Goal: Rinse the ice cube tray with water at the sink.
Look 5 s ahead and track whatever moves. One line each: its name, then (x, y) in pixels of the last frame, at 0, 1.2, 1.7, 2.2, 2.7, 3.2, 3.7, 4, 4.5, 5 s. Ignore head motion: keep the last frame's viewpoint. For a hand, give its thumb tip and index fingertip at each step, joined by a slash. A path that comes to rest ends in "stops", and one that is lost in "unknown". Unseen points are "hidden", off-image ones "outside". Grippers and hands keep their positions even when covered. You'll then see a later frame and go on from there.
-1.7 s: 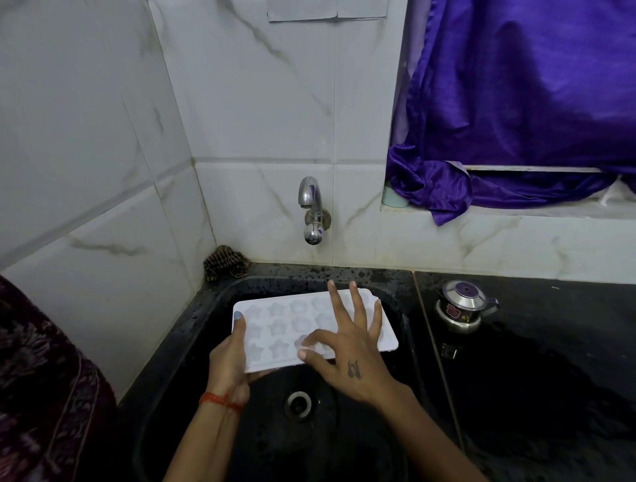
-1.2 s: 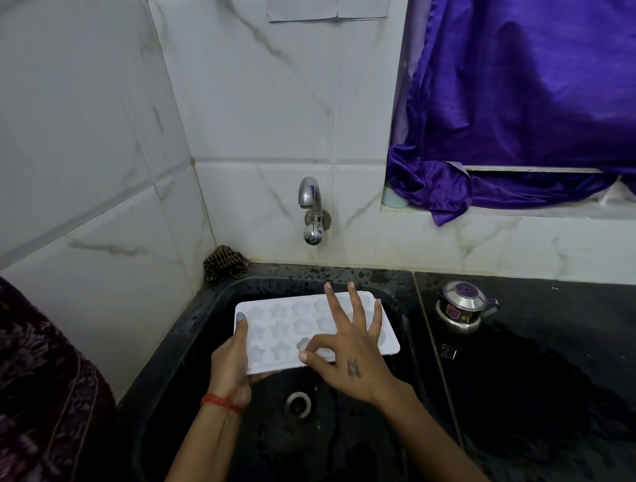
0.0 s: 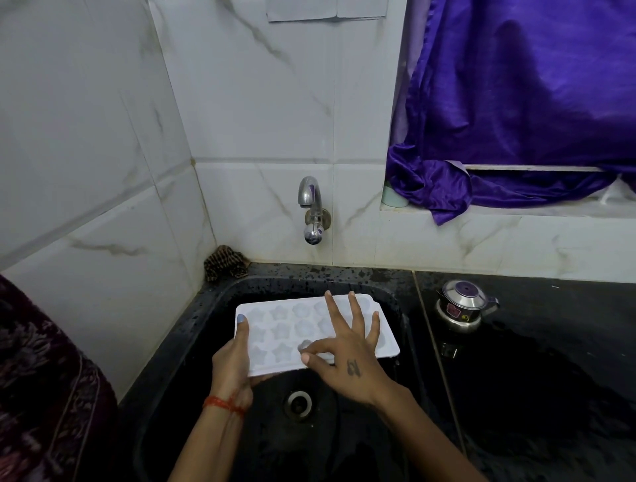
white ice cube tray: (314, 335) (322, 335) (325, 338) (327, 336) (328, 338) (329, 336) (326, 337) (329, 336) (313, 333) (312, 333)
left hand: (248, 312)/(265, 326) (254, 312)/(272, 326) (257, 315)/(275, 329) (258, 314)/(275, 328) (259, 315)/(274, 327) (260, 315)/(275, 329) (259, 318)/(278, 330) (257, 314)/(274, 325) (235, 316)/(260, 329) (234, 314)/(258, 328)
right hand: (297, 351)/(294, 353) (281, 352)/(287, 355) (281, 358)/(281, 357) (263, 361)/(255, 357) (263, 363)/(267, 361) (270, 363)/(265, 349) (341, 320)/(367, 291) (266, 339)/(273, 302) (286, 366)/(270, 336) (351, 325)/(371, 296)

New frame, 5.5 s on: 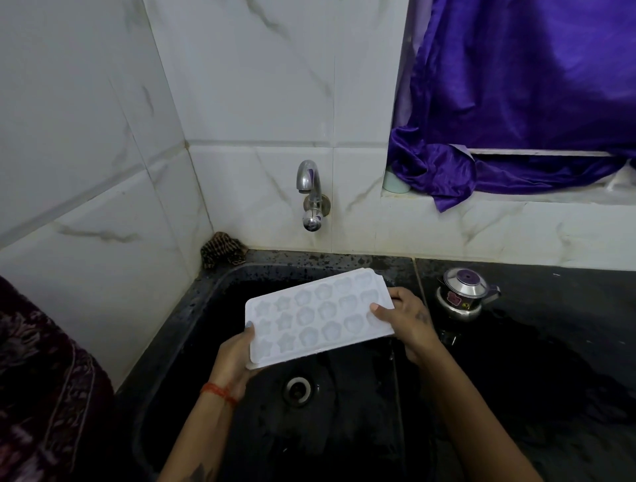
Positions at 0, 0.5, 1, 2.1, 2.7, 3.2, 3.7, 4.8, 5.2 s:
white ice cube tray: (319, 318) (324, 314) (321, 311) (312, 303) (309, 302) (305, 300) (295, 299) (412, 369) (508, 393)
left hand: (255, 324)/(270, 330) (269, 346)/(272, 356) (269, 345)/(271, 347) (259, 331)/(256, 331) (254, 329)/(253, 332) (254, 321)/(252, 314) (245, 313)/(244, 305) (336, 359)/(339, 354) (429, 375)/(431, 369)
right hand: (370, 305)/(377, 295) (369, 297)/(376, 284) (366, 294)/(374, 285) (358, 292)/(366, 282) (358, 295)/(363, 288) (359, 298)/(367, 293) (349, 300)/(356, 300) (478, 361)/(478, 355) (578, 394)/(577, 388)

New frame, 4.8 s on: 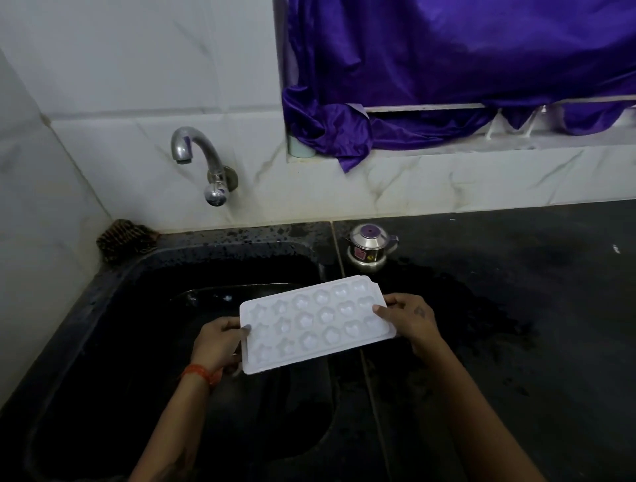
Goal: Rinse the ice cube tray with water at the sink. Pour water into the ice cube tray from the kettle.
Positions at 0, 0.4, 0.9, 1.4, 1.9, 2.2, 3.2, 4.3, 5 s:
white ice cube tray: (316, 323) (402, 327) (431, 345) stops
small steel kettle with purple-topped lid: (368, 246) (368, 246) (368, 246) (368, 246) (368, 246) (367, 247) (432, 303) (427, 321) (456, 312)
left hand: (248, 328)/(249, 323) (335, 326)/(336, 320) (364, 344)/(362, 338) (363, 301)/(340, 291) (373, 260)/(348, 242) (376, 260)/(357, 241) (436, 316)/(426, 306) (425, 331)/(417, 321) (459, 326)/(445, 313)
right hand: (373, 305)/(375, 300) (457, 316)/(457, 312) (483, 333)/(482, 330) (474, 295)/(483, 296) (393, 232)/(398, 235) (382, 234)/(389, 248) (442, 275)/(456, 298) (432, 294)/(455, 320) (461, 286)/(483, 306)

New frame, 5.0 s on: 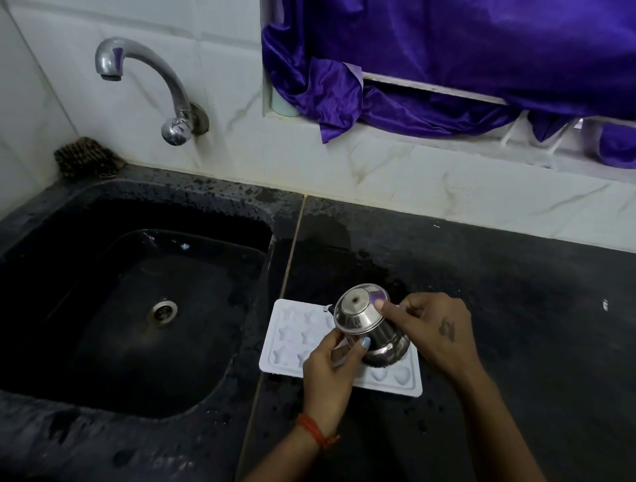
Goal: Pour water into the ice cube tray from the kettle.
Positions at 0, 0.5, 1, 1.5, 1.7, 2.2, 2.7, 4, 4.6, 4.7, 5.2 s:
small steel kettle with purple-topped lid: (372, 324) (371, 323) (369, 318) (393, 324) (396, 324) (399, 323) (416, 331) (438, 333) (449, 336) (450, 336) (459, 337)
left hand: (367, 339)/(361, 321) (363, 337)/(359, 321) (365, 333)/(356, 315) (386, 341)/(380, 325) (387, 341)/(383, 325) (396, 340)/(383, 321) (405, 350)/(399, 332) (425, 351)/(417, 331) (430, 354)/(430, 340) (430, 353)/(430, 340) (442, 352)/(433, 335)
right hand: (379, 297)/(396, 325) (373, 292)/(397, 323) (378, 293)/(394, 323) (398, 297)/(417, 325) (400, 296)/(421, 323) (407, 298)/(424, 329) (425, 306)/(440, 335) (446, 309)/(461, 338) (449, 308)/(469, 333) (448, 307)/(469, 331) (464, 314)/(480, 341)

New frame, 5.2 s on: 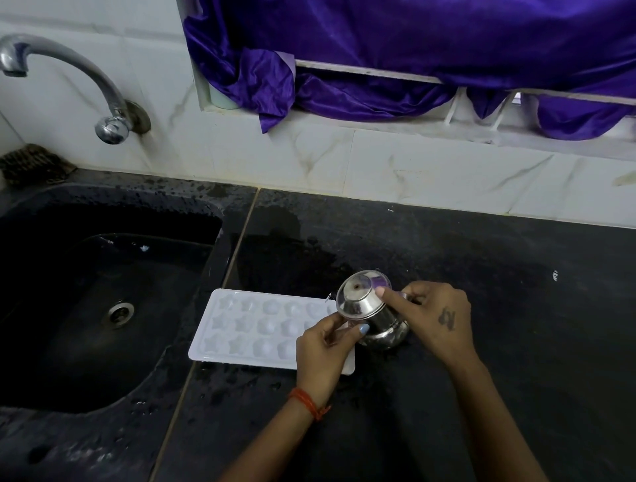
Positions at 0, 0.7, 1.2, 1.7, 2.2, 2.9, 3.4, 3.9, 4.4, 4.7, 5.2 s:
small steel kettle with purple-topped lid: (373, 308) (386, 310) (388, 308) (364, 300) (288, 304) (257, 310) (273, 309) (285, 312) (290, 311) (306, 313) (314, 317)
left hand: (366, 327)/(360, 311) (376, 331)/(378, 317) (380, 328)/(379, 313) (360, 321)/(352, 305) (285, 329)/(280, 311) (252, 333)/(256, 323) (271, 332)/(269, 316) (280, 336)/(282, 326) (288, 334)/(285, 319) (304, 337)/(299, 323) (309, 343)/(309, 330)
right hand: (380, 286)/(396, 311) (386, 284)/(406, 307) (389, 283)/(409, 306) (369, 277)/(388, 302) (286, 277)/(311, 298) (245, 283)/(277, 303) (269, 284)/(296, 305) (272, 286)/(304, 306) (285, 285)/(312, 305) (300, 289)/(326, 308) (300, 292)/(329, 309)

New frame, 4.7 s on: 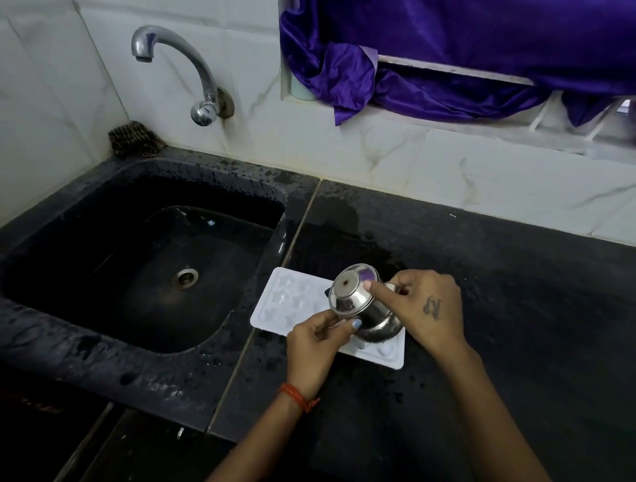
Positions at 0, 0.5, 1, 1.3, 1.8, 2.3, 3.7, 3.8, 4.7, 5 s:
small steel kettle with purple-topped lid: (366, 301) (373, 307) (377, 305) (392, 309) (396, 312) (402, 313) (428, 321) (432, 323) (450, 330) (450, 328)
left hand: (361, 324)/(355, 310) (365, 330)/(364, 318) (374, 327)/(370, 314) (389, 332)/(383, 319) (384, 336)/(387, 327) (391, 334)/(389, 323) (416, 345)/(414, 330) (421, 347)/(417, 332) (435, 354)/(435, 342) (435, 354)/(436, 341)
right hand: (364, 277)/(386, 299) (365, 280)/(389, 301) (377, 280)/(398, 302) (392, 284)/(410, 306) (390, 285)/(413, 307) (399, 287)/(425, 311) (429, 298)/(447, 318) (435, 298)/(452, 319) (447, 301)/(467, 324) (450, 303)/(471, 330)

